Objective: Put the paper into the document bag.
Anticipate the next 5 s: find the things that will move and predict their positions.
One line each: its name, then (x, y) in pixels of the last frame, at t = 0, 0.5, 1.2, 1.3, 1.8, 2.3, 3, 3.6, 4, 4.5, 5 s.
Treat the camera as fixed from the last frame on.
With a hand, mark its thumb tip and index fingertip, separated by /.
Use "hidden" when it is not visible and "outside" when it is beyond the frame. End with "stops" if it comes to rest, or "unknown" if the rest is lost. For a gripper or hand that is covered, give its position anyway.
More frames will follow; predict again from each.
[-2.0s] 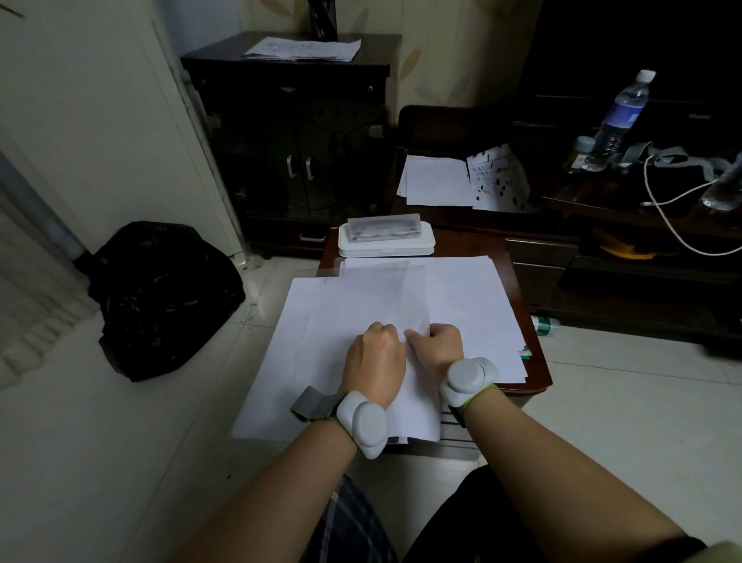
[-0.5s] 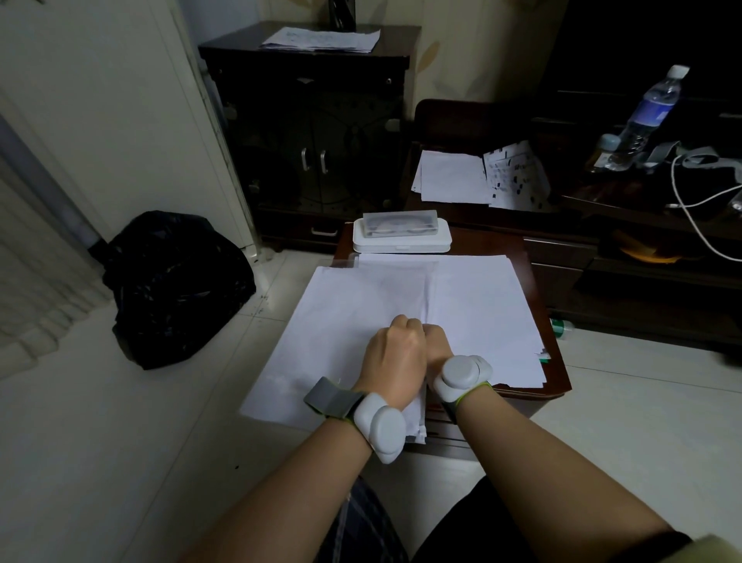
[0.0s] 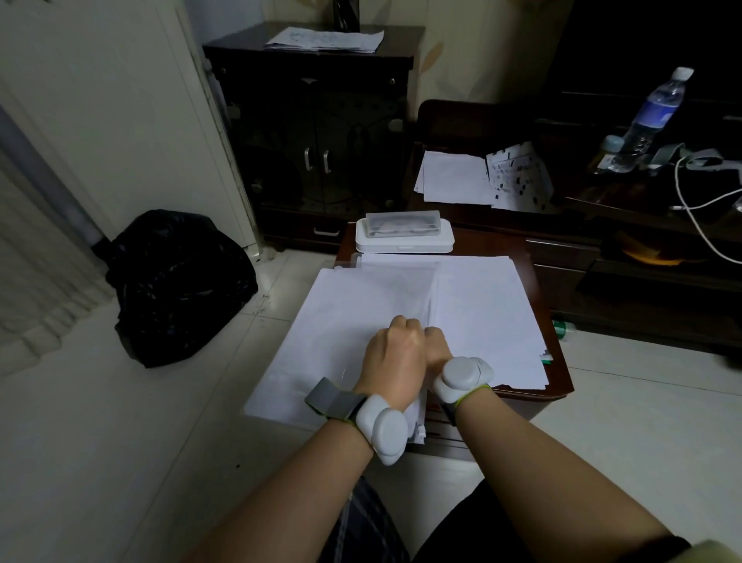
white paper sheet: (472, 313) (472, 313) (472, 313) (472, 313) (474, 320) (475, 322) (459, 296) (543, 299) (556, 306) (539, 320) (480, 341)
left hand: (408, 375)/(410, 359) (399, 361)/(403, 350) (408, 342)/(404, 361) (409, 340)/(406, 362) (410, 338)/(412, 351) (409, 337)/(410, 351) (405, 329)/(402, 344) (398, 332)/(397, 347) (396, 331)/(400, 341) (398, 334)/(398, 345) (400, 329)/(398, 337)

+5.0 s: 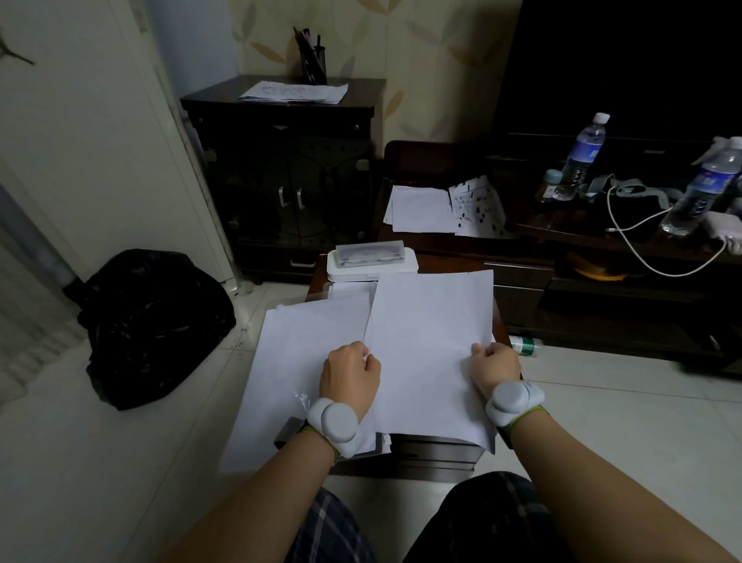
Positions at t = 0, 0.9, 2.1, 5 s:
clear zip document bag with papers: (306, 378) (304, 377) (322, 374) (318, 372)
white paper sheet: (431, 355) (412, 365) (352, 363) (327, 367)
left hand: (366, 351)/(365, 358) (364, 353)/(363, 365) (375, 355)/(372, 371) (377, 349)/(378, 359)
right hand: (481, 345)/(478, 363) (460, 349)/(467, 364) (402, 351)/(414, 364) (379, 343)/(383, 361)

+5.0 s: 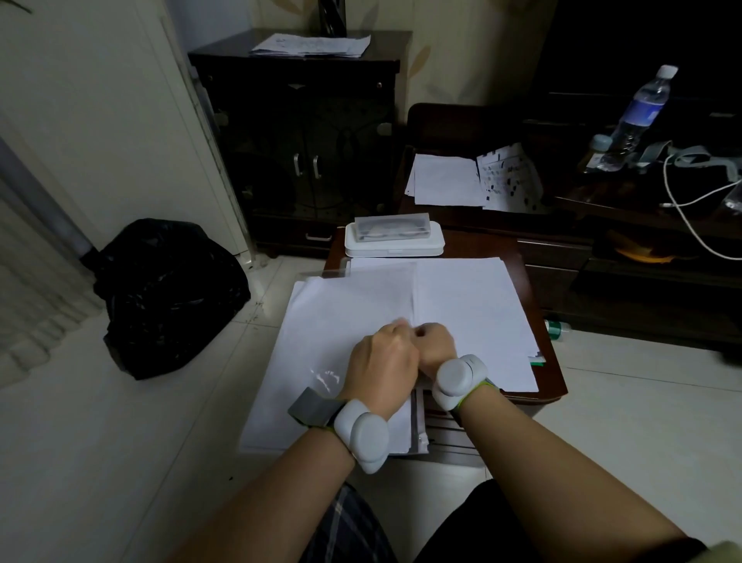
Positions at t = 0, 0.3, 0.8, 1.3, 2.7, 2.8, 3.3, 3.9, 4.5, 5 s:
white paper sheet: (464, 313) (464, 313) (473, 325) (479, 325) (533, 341) (521, 345) (481, 375) (465, 375) (447, 366) (388, 361)
left hand: (402, 335)/(403, 346) (403, 346)/(399, 364) (405, 363)/(402, 376) (402, 349)/(400, 366) (393, 332)/(393, 345) (393, 334)/(391, 344) (396, 337)/(393, 346) (399, 343)/(395, 350) (402, 340)/(398, 344) (407, 341)/(403, 350)
right hand: (401, 326)/(406, 345) (473, 328)/(517, 330) (495, 337)/(517, 340) (493, 298)/(509, 304) (569, 351)/(575, 343) (556, 349)/(556, 339) (530, 331)/(532, 334) (510, 324)/(510, 347) (488, 339)/(501, 356) (436, 337)/(451, 352)

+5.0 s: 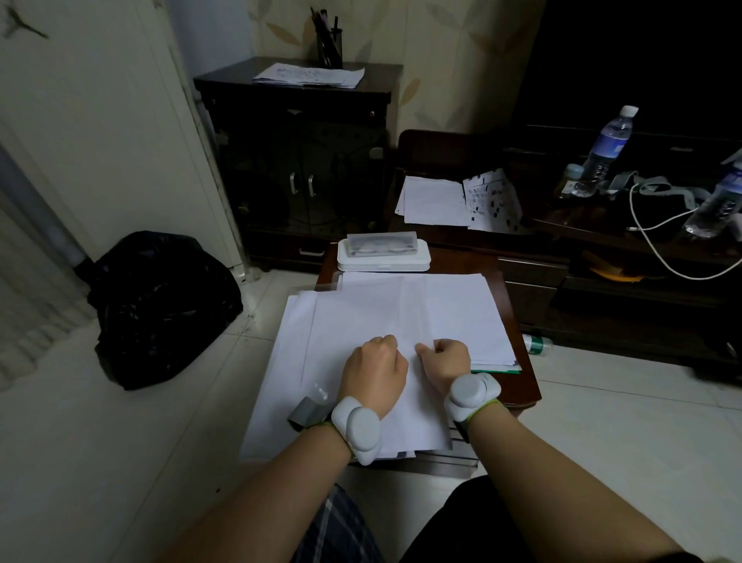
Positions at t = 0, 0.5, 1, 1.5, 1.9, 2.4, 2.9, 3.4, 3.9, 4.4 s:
clear zip document bag with papers: (332, 367) (330, 369) (328, 367) (324, 365) (326, 364) (336, 356) (330, 373) (344, 374) (348, 373) (342, 376)
white paper sheet: (373, 360) (359, 358) (343, 360) (335, 360) (333, 359) hidden hidden hidden hidden hidden
stack of white paper: (452, 316) (452, 316) (452, 316) (452, 316) (452, 316) (452, 316) (452, 316) (452, 316) (432, 310) (414, 305)
green-edged document folder: (504, 370) (504, 370) (504, 370) (504, 370) (504, 370) (504, 370) (504, 370) (504, 370) (504, 355) (503, 340)
left hand: (392, 347)/(388, 356) (389, 345)/(386, 358) (392, 344)/(388, 354) (391, 345)/(387, 356) (393, 340)/(387, 356) (397, 355)/(393, 363) (396, 354)/(387, 367) (306, 354)/(263, 362) (286, 348)/(273, 351) (275, 351)/(267, 352)
right hand: (420, 346)/(433, 359) (410, 344)/(415, 357) (396, 350)/(416, 351) (402, 354)/(408, 361) (399, 340)/(407, 341) (394, 337)/(394, 337) (412, 333)/(405, 347) (399, 351)/(408, 348) unknown

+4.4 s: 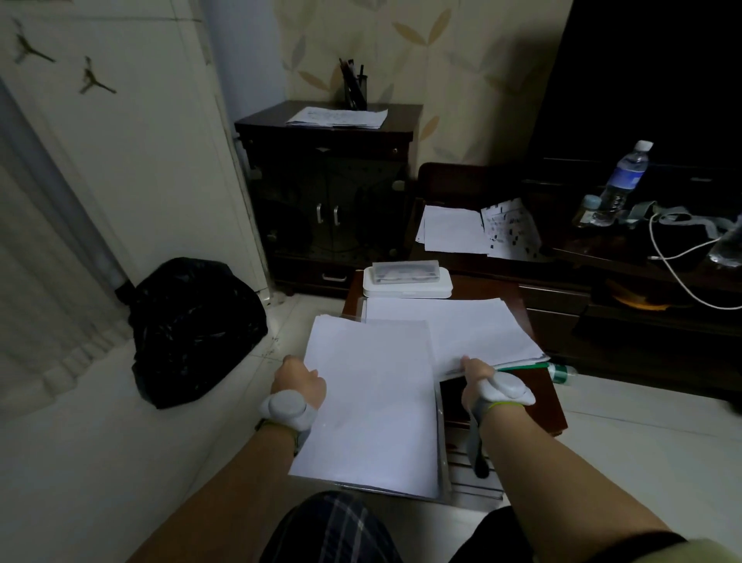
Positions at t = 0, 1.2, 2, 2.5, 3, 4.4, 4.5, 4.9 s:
clear zip document bag with papers: (371, 398) (389, 408) (370, 451) (371, 424) (362, 372) hidden hidden hidden
stack of white paper: (452, 333) (539, 280) (448, 371) (459, 364) (473, 354) (451, 348) stops
clear plastic document bag: (363, 309) (407, 291) (435, 485) (409, 434) (382, 381) (359, 330) stops
green-edged document folder: (527, 367) (666, 303) (539, 341) (551, 351) (568, 365) (536, 404) (527, 402) (527, 402)
left hand: (309, 373)/(301, 374) (320, 363)/(319, 367) (362, 341)/(367, 326) (369, 353)/(358, 347) (357, 361)/(342, 344) (354, 360)/(349, 364) (354, 360)/(346, 362) (342, 360)/(347, 357)
right hand: (459, 357)/(463, 363) (566, 316)/(568, 317) (491, 379)/(496, 380) unknown

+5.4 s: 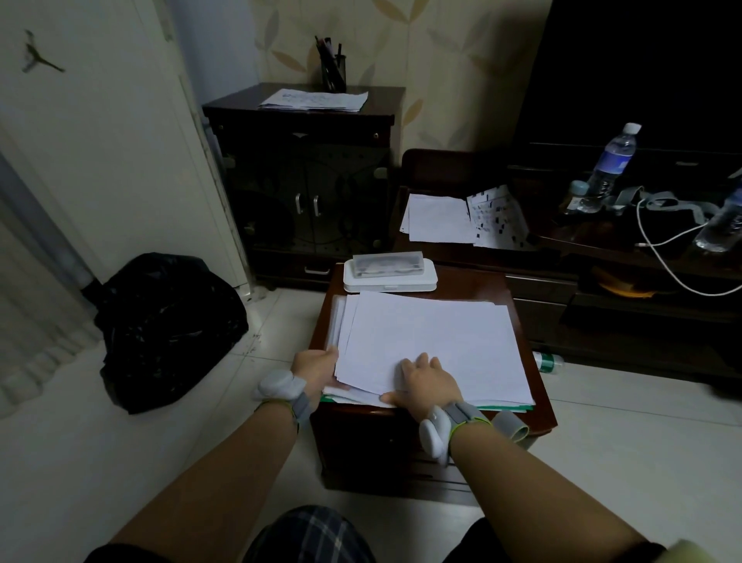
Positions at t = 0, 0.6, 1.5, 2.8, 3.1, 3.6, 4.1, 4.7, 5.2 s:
stack of white paper: (431, 346) (435, 348) (412, 343) hidden (464, 353) (446, 378) (445, 377) (422, 341) (431, 368)
clear plastic document bag: (336, 325) (336, 325) (336, 325) (336, 325) (362, 330) (370, 319) (366, 326) (372, 306) (363, 333)
left hand: (338, 350)/(341, 366) (354, 356)/(362, 363) (348, 358)/(346, 367) (364, 414)/(358, 388) (350, 366)/(341, 383) (340, 340)/(336, 360) (374, 414)/(380, 397) (360, 417)/(382, 394) (390, 364)/(385, 380)
right hand: (381, 394)/(408, 371) (400, 383)/(401, 367) (467, 337)/(470, 375) unknown

